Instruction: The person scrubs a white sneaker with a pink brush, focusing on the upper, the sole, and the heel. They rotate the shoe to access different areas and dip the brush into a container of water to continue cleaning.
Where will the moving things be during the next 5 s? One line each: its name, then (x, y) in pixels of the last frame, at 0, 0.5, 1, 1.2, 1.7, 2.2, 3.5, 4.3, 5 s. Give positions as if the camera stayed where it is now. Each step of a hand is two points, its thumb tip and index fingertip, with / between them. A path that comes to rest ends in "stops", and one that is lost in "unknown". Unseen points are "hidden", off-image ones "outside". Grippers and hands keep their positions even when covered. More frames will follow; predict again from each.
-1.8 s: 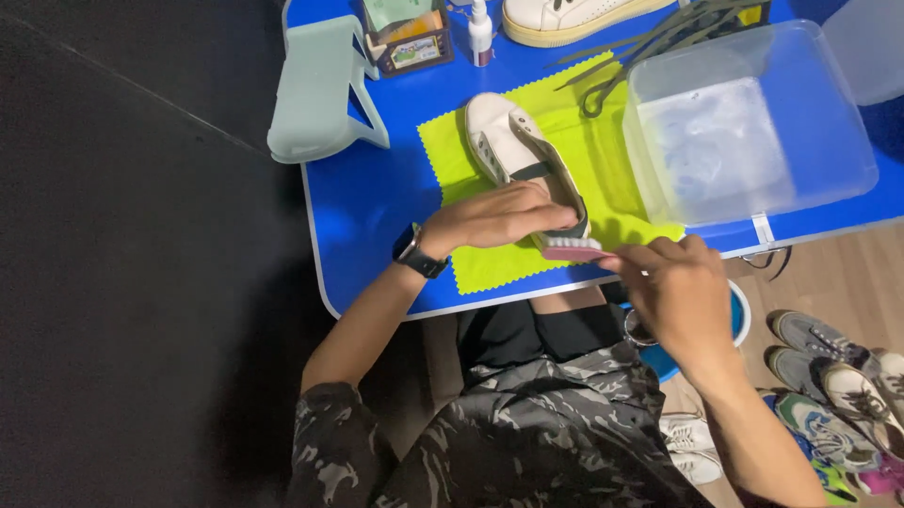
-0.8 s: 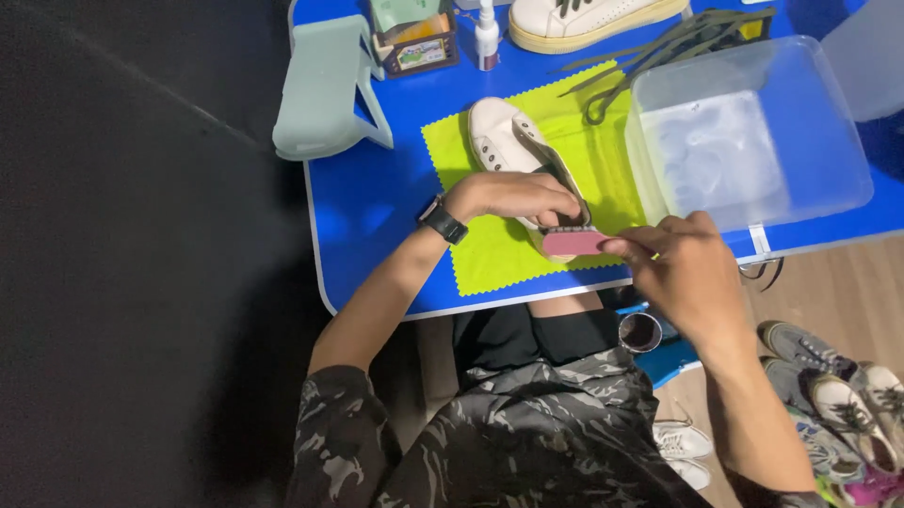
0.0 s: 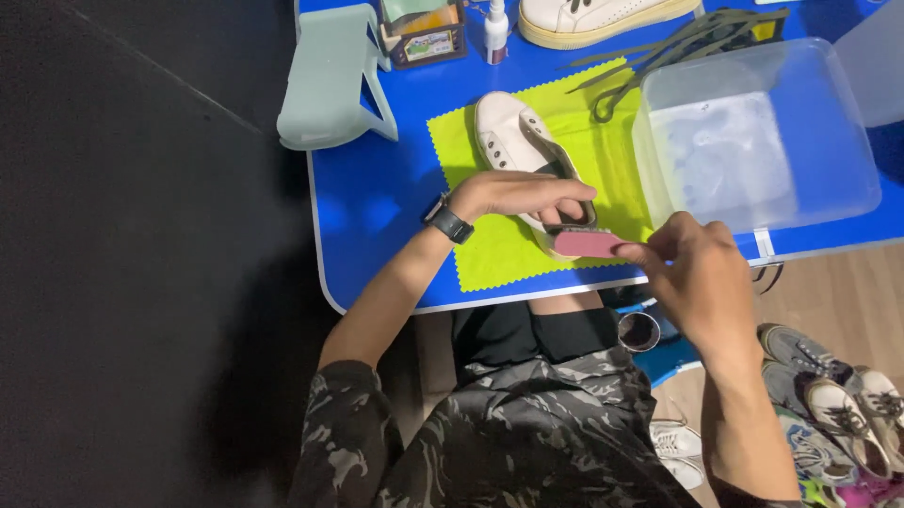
pink brush: (593, 244) (575, 242) (562, 237) (599, 233) (571, 239) (605, 221) (599, 226) (590, 227) (571, 230)
left hand: (598, 190)/(590, 220) (614, 184)/(583, 217) (614, 169)/(582, 222) (602, 176)/(589, 230) (608, 178)/(576, 249) (602, 182)/(591, 230) (605, 168)/(577, 215) (601, 163)/(571, 217) (585, 160)/(577, 213)
right hand: (615, 254)/(657, 254) (595, 250)/(628, 255) (581, 242)/(610, 245) (620, 237)/(658, 242) (592, 247)/(611, 238) (636, 206)/(629, 192) (629, 201)/(617, 199) (634, 199)/(634, 202) (626, 216)/(611, 216)

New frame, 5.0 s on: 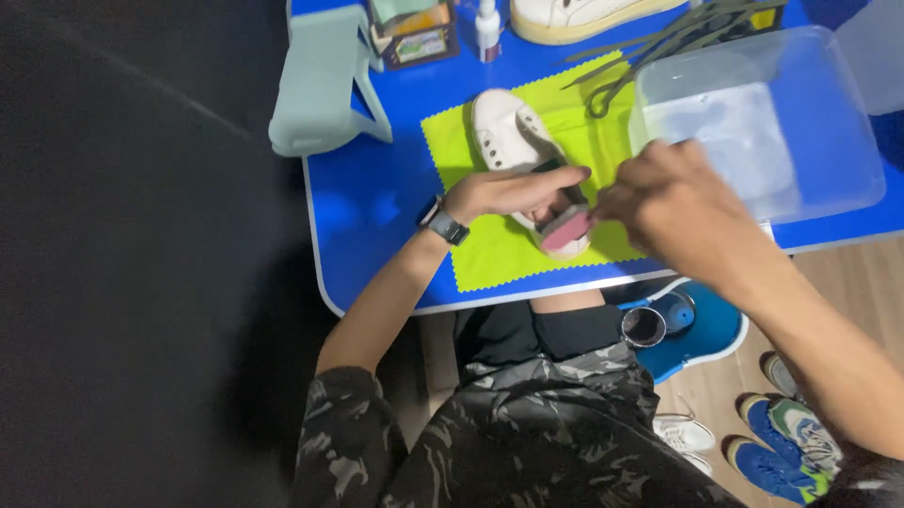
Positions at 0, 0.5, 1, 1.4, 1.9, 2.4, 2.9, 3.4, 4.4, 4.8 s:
pink brush: (569, 230) (563, 242) (609, 265) (721, 131) (692, 132) (677, 149) (690, 156) (767, 122) (772, 137) (783, 146)
left hand: (582, 159)/(577, 212) (592, 166)/(574, 212) (588, 179)/(579, 224) (584, 168)/(579, 224) (572, 211)/(546, 234) (576, 211)/(540, 235) (533, 191)/(553, 177) (510, 203)/(530, 203) (562, 295)/(571, 317) (523, 249)/(590, 241)
right hand: (625, 216)/(609, 216) (612, 242)/(600, 239) (662, 275)/(639, 280) (736, 133)/(789, 135) (721, 129)/(739, 141) (695, 147)/(722, 164) (695, 150)/(741, 162) (821, 127)/(816, 132) (828, 144)/(814, 141) unknown

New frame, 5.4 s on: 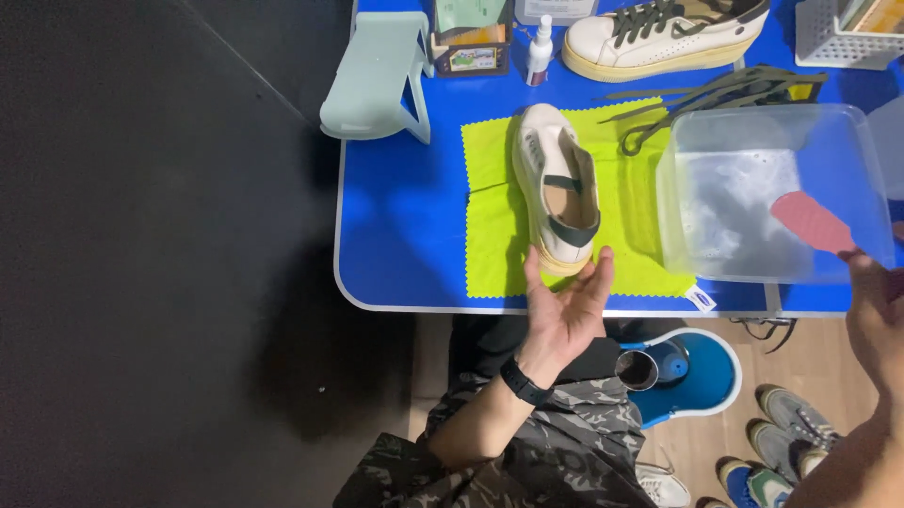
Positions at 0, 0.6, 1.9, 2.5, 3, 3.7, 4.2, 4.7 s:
white sneaker without laces: (557, 188) (563, 177) (573, 90) (589, 105) (583, 103) (601, 127) (610, 141) (607, 130)
pink brush: (818, 226) (789, 214) (783, 202) (579, 158) (562, 199) (603, 154) (611, 142) (595, 132)
left hand: (533, 248)/(594, 254) (541, 230)/(579, 233) (553, 168)/(544, 123) (541, 134)/(552, 107) (526, 125)/(537, 109) (537, 149)/(560, 142) (530, 157)/(579, 190) (527, 167)/(554, 191)
right hand: (852, 244)/(869, 269) (837, 245)/(829, 221) (785, 245)/(806, 240) (617, 190)/(607, 181) (596, 229)/(608, 240) (632, 188)/(642, 201) (631, 169)/(673, 215) (651, 170)/(649, 183)

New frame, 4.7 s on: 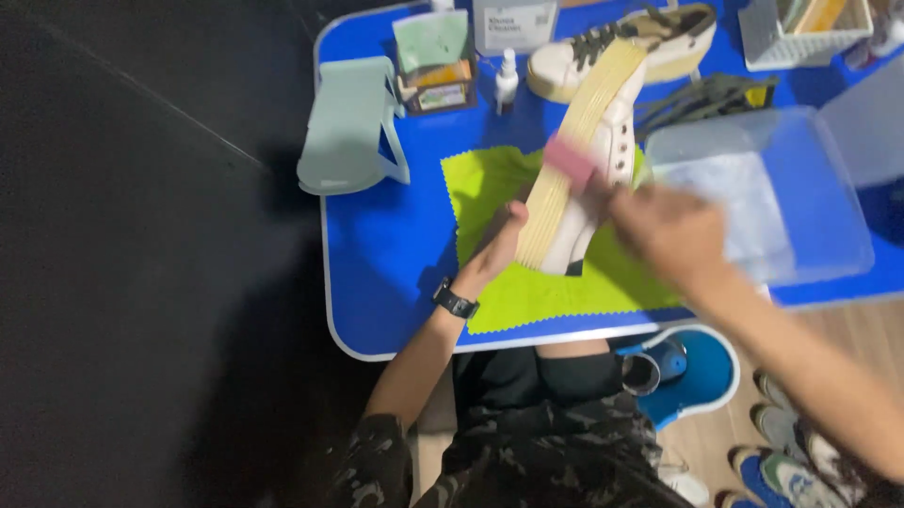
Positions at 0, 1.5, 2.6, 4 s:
white sneaker without laces: (583, 159) (584, 170) (562, 158) (553, 159)
pink brush: (573, 164) (576, 157) (564, 230) (589, 180)
left hand: (514, 207)/(541, 223) (531, 223)/(554, 192) (521, 175)/(529, 172) (510, 204)/(523, 167)
right hand: (632, 195)/(633, 208) (617, 199)/(622, 197) (602, 268)/(616, 277) (596, 220)/(601, 223)

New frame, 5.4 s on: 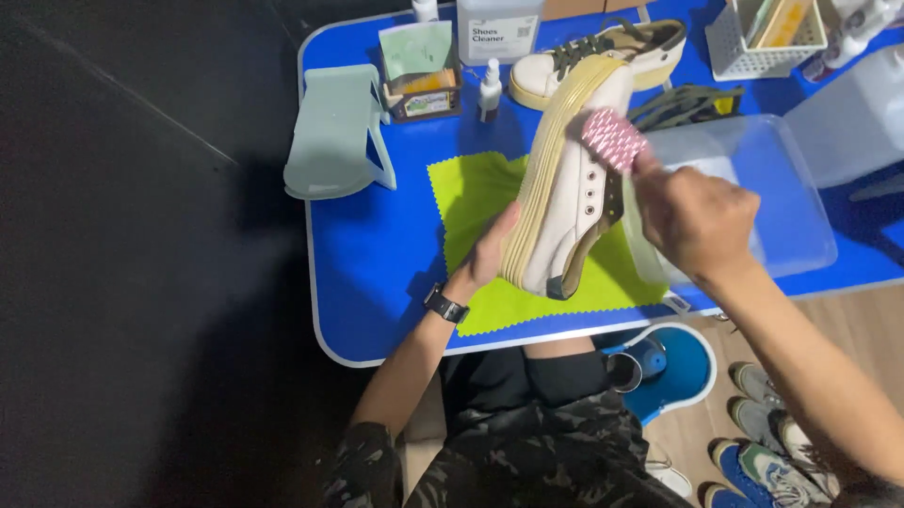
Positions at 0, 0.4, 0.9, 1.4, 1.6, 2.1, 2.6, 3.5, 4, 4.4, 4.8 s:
white sneaker without laces: (569, 181) (573, 178) (577, 183) (580, 169) (575, 166) (545, 164) (508, 194) (522, 214) (521, 232) (545, 235) (531, 236)
pink brush: (617, 144) (585, 212) (599, 187) (577, 206) (556, 248) (596, 236) (634, 230) (566, 299) (577, 298) (546, 316) (598, 280)
left hand: (523, 204)/(557, 193) (525, 194)/(559, 191) (529, 204)/(562, 201) (544, 206)/(556, 192) (540, 204)/(551, 195) (553, 200)/(548, 174) (530, 225)/(547, 204) (485, 242)/(523, 214) (472, 247)/(541, 225) (504, 247)/(574, 242) (490, 251)/(547, 233)
right hand: (643, 170)/(660, 195) (626, 247)/(643, 264) (638, 238)/(652, 250) (617, 248)/(631, 254) (596, 284)/(596, 281) (626, 273)/(639, 287) (643, 272)/(644, 280) (608, 335)/(607, 330) (597, 328)/(592, 324) (567, 339)/(571, 350) (610, 318)/(616, 310)

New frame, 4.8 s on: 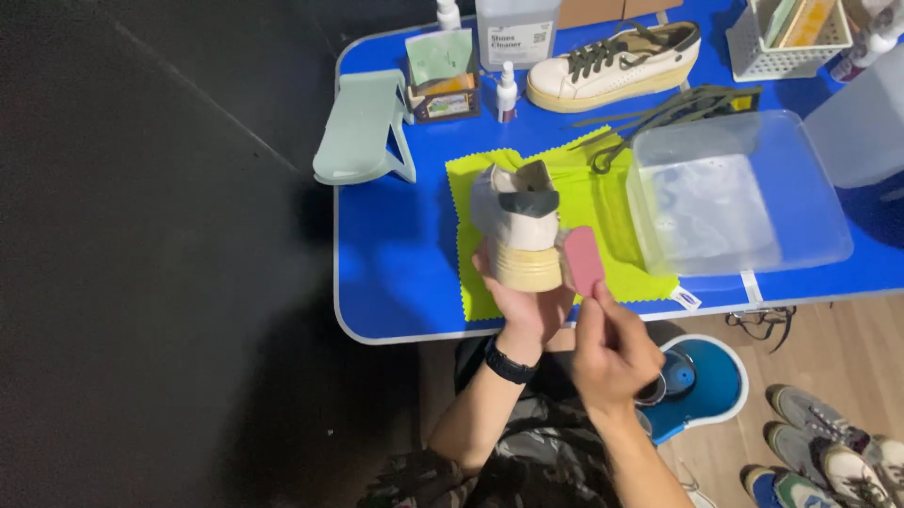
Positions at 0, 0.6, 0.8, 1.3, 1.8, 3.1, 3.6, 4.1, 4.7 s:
white sneaker without laces: (520, 223) (509, 228) (522, 220) (526, 217) (508, 220) (492, 223) (501, 229) (503, 227) (514, 225)
pink brush: (585, 264) (610, 254) (601, 281) (583, 271) (613, 274) (596, 256) (581, 268) (582, 262) (563, 261)
left hand: (483, 238)/(534, 219) (476, 247)/(506, 222) (501, 244)/(521, 218) (501, 243)/(535, 255) (491, 244)/(512, 208) (482, 254)/(501, 231) (486, 247)/(497, 223) (483, 241)/(502, 219) (500, 258)/(520, 235)
right hand: (597, 300)/(603, 292) (627, 283)/(628, 282) (629, 303)/(634, 294) (632, 284)/(613, 277) (655, 282)/(640, 276) (659, 259)/(616, 250) (633, 272)/(589, 274) (625, 270)/(588, 272) (613, 279)/(582, 275)

